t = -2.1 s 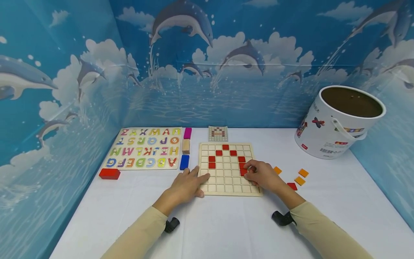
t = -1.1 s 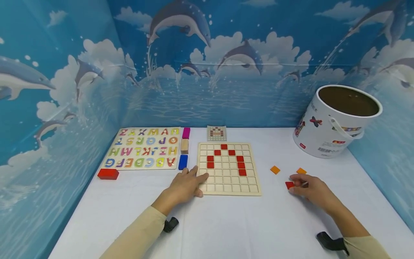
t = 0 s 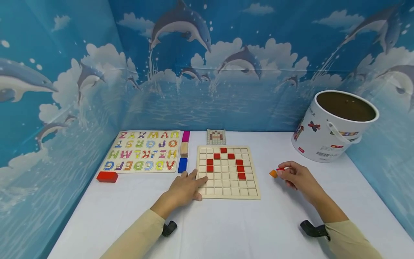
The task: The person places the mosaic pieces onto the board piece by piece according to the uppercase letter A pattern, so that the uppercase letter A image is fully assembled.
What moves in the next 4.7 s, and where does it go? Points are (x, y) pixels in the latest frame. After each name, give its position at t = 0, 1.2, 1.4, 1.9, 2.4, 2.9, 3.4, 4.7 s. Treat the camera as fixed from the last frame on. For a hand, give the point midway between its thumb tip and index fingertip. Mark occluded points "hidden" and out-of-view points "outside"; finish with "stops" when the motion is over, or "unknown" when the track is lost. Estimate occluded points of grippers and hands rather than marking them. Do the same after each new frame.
red square mosaic tile: (281, 169) (210, 174) stops
orange square mosaic tile: (300, 175) (300, 175) (300, 175) (300, 175) (300, 175) (303, 175) (296, 165) (217, 168)
right hand: (282, 169) (217, 175) (228, 171) (304, 166) (304, 175) (306, 175) (301, 163) (232, 165)

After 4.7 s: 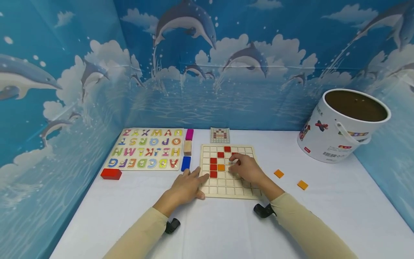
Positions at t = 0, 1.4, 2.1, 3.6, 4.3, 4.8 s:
orange square mosaic tile: (302, 185) (304, 186) (292, 170) (229, 168) stops
right hand: (236, 165) (307, 186) (295, 168) (259, 165) (283, 174) (284, 168)

